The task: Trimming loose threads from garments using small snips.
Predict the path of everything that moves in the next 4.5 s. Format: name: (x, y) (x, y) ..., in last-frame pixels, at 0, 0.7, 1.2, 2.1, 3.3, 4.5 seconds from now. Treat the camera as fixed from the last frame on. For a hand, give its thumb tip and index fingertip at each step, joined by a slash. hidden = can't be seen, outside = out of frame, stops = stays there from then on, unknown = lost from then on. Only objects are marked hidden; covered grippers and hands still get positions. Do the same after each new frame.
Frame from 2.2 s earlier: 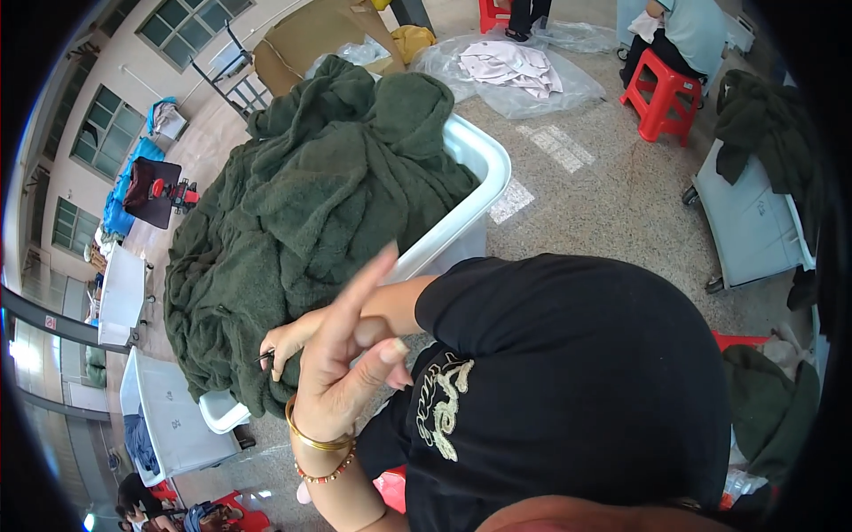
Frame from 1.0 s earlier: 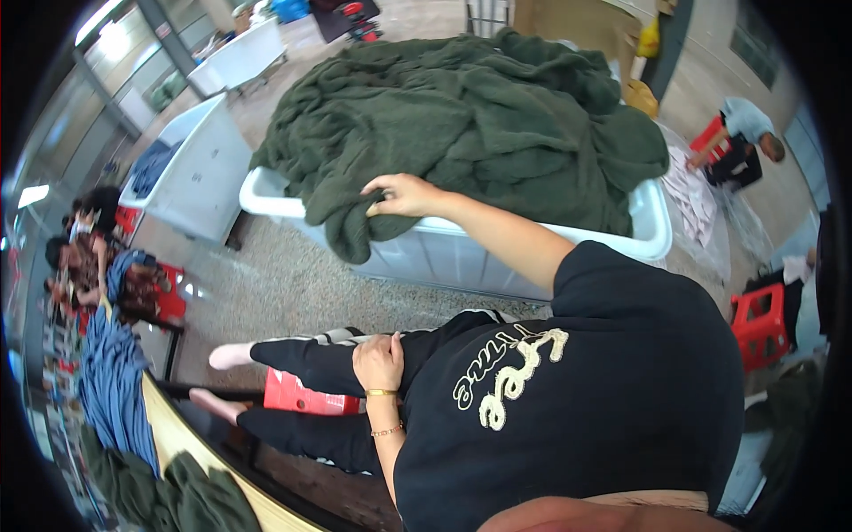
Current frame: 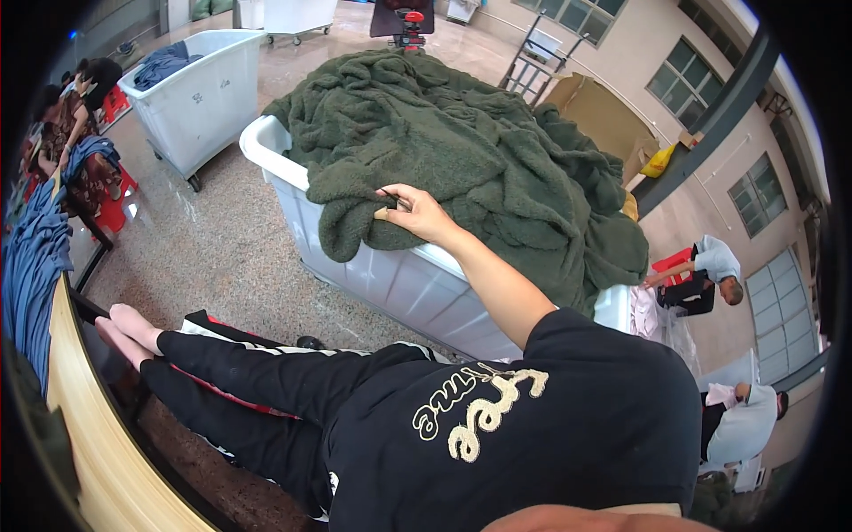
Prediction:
small black thread snips: (397, 201) (378, 203) (382, 206) (382, 204) (399, 175) (125, 344)
dark green fuzzy cardigan: hidden hidden hidden hidden (414, 176) (260, 216)
left hand: (114, 379)/(108, 367) (111, 316)/(101, 311) (128, 274)/(114, 269) (114, 306)/(104, 305) (79, 348)/(60, 349) (163, 378)/(174, 339)
right hand: (381, 215)/(376, 198) (365, 219)/(367, 197) (368, 222)/(371, 201) (370, 222)/(374, 200) (382, 185)/(379, 176) (127, 402)/(145, 376)

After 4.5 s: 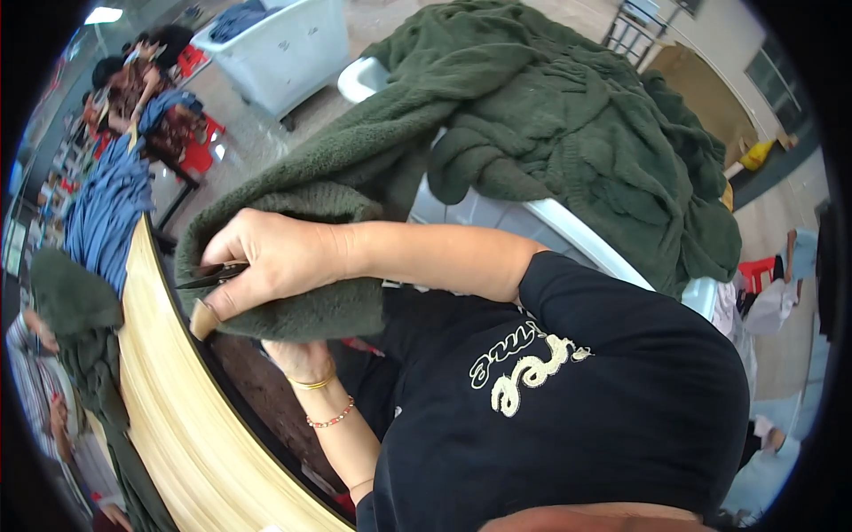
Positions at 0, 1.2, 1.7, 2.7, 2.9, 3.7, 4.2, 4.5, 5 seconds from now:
small black thread snips: (213, 275) (380, 202) (326, 331) (374, 334) (374, 334) (326, 321) (318, 327) (315, 332) (312, 332)
dark green fuzzy cardigan: (366, 153) (341, 300) (337, 294) (344, 309) (345, 306) (350, 347) stops
left hand: (247, 307)/(263, 270) (266, 376)/(253, 369) (294, 361)/(281, 354) (322, 342)/(310, 342) (317, 344)/(309, 342) (303, 346)/(300, 344) stops
right hand: (209, 332)/(231, 307) (376, 209)/(362, 186) (324, 339)/(308, 333) (374, 345)/(364, 342) (375, 345)/(365, 342) (330, 338)/(313, 337) (319, 337)/(306, 333) (317, 339)/(303, 332) (315, 334)/(304, 326)

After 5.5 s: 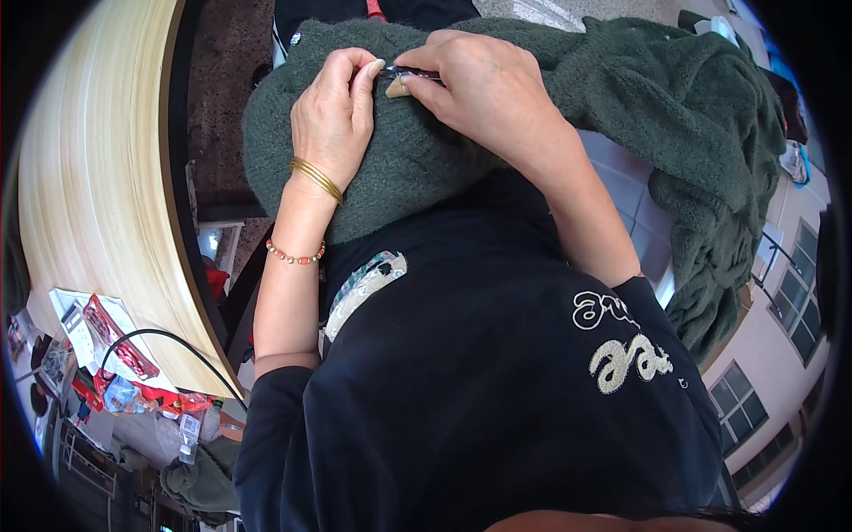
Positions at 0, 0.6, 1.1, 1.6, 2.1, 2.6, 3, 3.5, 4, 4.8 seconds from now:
small black thread snips: (411, 73) (416, 87) (416, 88) (419, 57) (362, 57) (361, 59) (361, 56) (383, 65) (377, 51) (337, 57)
dark green fuzzy cardigan: (419, 146) (404, 147) (402, 147) (407, 139) (407, 143) (407, 146) (402, 146) (391, 143) (392, 137) (401, 159)
left hand: (376, 67)/(368, 63) (330, 64)/(318, 33) (354, 66)/(343, 54) (330, 57)/(330, 54) (316, 51)/(322, 48) (323, 56)/(325, 54) (311, 54)/(317, 52) (315, 40)/(299, 34) (271, 36)/(276, 34) (306, 47)/(306, 45)
right hand: (416, 81)/(416, 63) (417, 95)/(417, 70) (420, 99)/(418, 74) (410, 69)/(407, 37) (370, 65)/(371, 49) (366, 66)/(368, 46) (375, 64)/(375, 44) (392, 76)/(390, 51) (378, 67)/(373, 32) (359, 69)/(355, 42)

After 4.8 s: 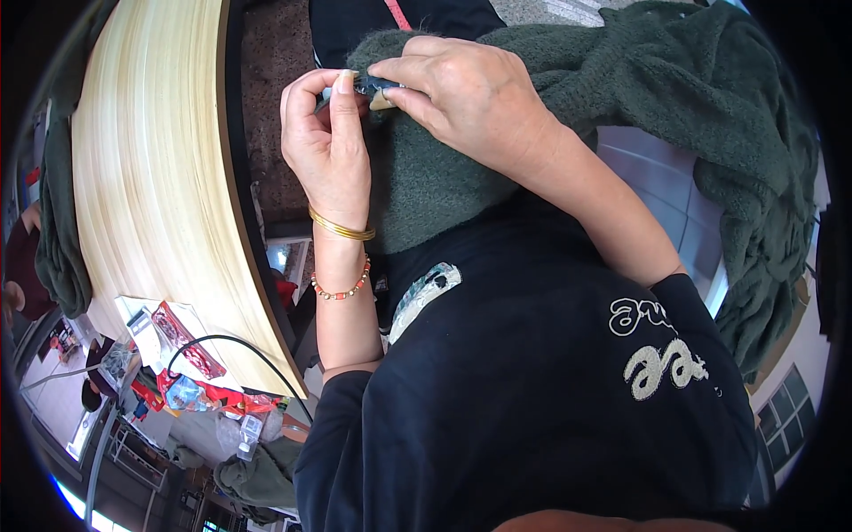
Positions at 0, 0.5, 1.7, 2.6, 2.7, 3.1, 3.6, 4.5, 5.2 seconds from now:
small black thread snips: (374, 86) (509, 85) (475, 80) (487, 71) (494, 69) (505, 52) (436, 75) (426, 85) (553, 36)
dark green fuzzy cardigan: (446, 173) (493, 147) (516, 146) (466, 141) (466, 142) (462, 167) (499, 142) (539, 158) (542, 104)
left hand: (345, 80)/(345, 78) (448, 139)/(441, 134) (398, 80)/(399, 82) (439, 89)/(431, 65) (445, 84)/(441, 74) (445, 76)/(440, 75) (391, 77)/(393, 76) (396, 76)/(397, 73) (512, 183)/(521, 88)
right hand: (396, 95)/(387, 71) (500, 94)/(486, 61) (465, 90)/(455, 59) (485, 85)/(472, 56) (490, 83)/(478, 54) (503, 68)/(491, 39) (443, 88)/(431, 57) (435, 91)/(433, 75) (547, 47)/(538, 23)

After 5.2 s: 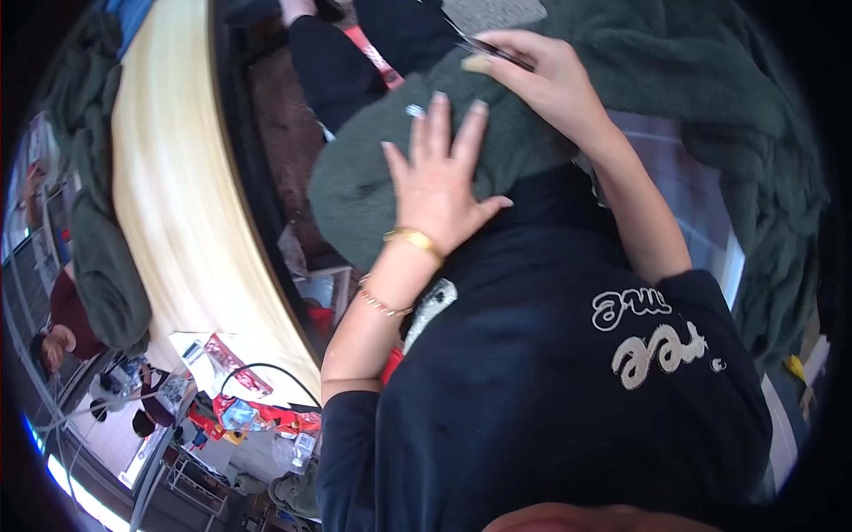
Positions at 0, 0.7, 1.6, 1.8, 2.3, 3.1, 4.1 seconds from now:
small black thread snips: (495, 52) (615, 123) (525, 116) (547, 96) (481, 112) (471, 85) (493, 98)
dark green fuzzy cardigan: (486, 126) (196, 43) (111, 225) stops
right hand: (491, 65)/(479, 43) (596, 180)/(576, 90) (507, 125)/(497, 112) (540, 112)/(517, 102) (454, 121)/(442, 120) (449, 100)/(444, 86) (481, 104)/(468, 79)

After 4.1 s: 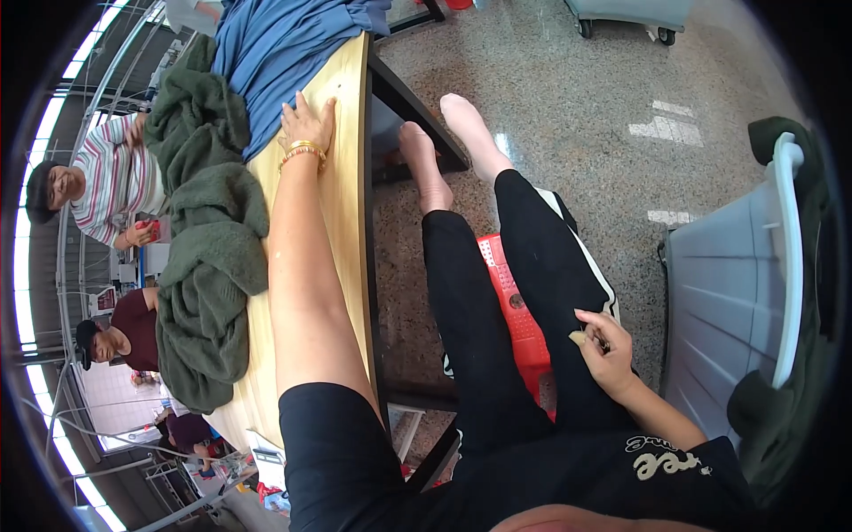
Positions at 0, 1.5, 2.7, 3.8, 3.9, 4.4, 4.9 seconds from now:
small black thread snips: (595, 336) (580, 320) (585, 335) (583, 324) (577, 325) (583, 313) (670, 265)
blue garment: (286, 86) (294, 152) (330, 113) (299, 129) (285, 138) (307, 200) (420, 447)
left hand: (334, 100)/(295, 93) (296, 252)/(304, 242) (297, 74)/(277, 39) (222, 159)/(231, 145) (206, 171)/(215, 154) (243, 249)/(256, 218) (483, 464)/(517, 445)
right hand: (583, 338)/(579, 315) (573, 322)/(565, 306) (573, 332)/(561, 310) (575, 321)/(565, 311) (569, 322)/(559, 314) (573, 315)/(564, 304) (643, 267)/(635, 241)

